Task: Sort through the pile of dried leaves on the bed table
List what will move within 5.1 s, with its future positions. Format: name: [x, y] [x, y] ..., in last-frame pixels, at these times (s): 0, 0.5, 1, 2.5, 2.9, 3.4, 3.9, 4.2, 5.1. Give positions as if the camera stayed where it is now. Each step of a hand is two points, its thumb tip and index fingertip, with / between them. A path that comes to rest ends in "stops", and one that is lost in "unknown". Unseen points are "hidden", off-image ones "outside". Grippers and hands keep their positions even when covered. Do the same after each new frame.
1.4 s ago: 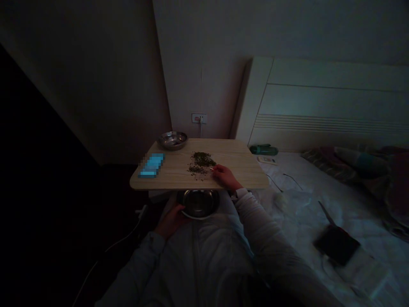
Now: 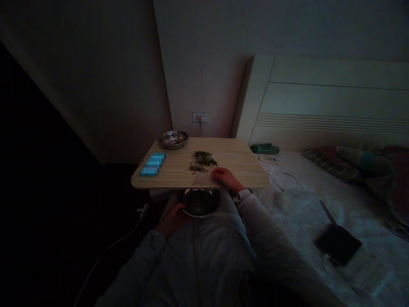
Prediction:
small thin white stick: [211, 173] [211, 173] [209, 172] [219, 170] [219, 170] hidden hidden hidden hidden
right hand: [212, 177]/[211, 177] [213, 176]/[211, 177] [209, 177]/[207, 176] [219, 168]/[219, 168] stops

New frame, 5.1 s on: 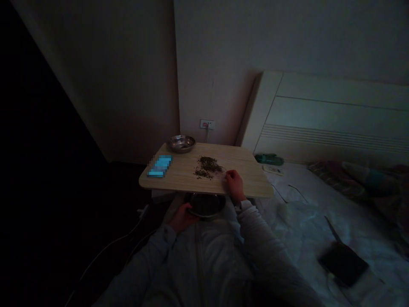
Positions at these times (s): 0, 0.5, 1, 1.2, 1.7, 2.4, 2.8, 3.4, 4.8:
right hand: [227, 175]/[225, 175] [226, 176]/[224, 176] [224, 176]/[222, 177] [224, 176]/[222, 177] [222, 177]/[220, 178] [221, 177]/[220, 178] [221, 178]/[220, 179] stops

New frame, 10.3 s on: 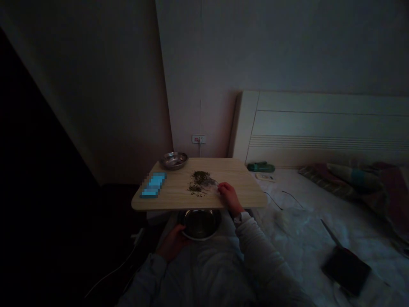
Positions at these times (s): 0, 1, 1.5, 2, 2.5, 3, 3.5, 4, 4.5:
small thin white stick: [217, 188] [213, 186] [213, 186] [212, 186] [213, 186] [212, 186] [210, 187] stops
right hand: [219, 188]/[218, 188] [214, 187]/[213, 186] [214, 187]/[212, 186] [214, 187]/[212, 186] [215, 187]/[213, 186] [214, 187]/[213, 186] [212, 190]/[209, 188] [212, 190]/[208, 189] [210, 191]/[208, 192]

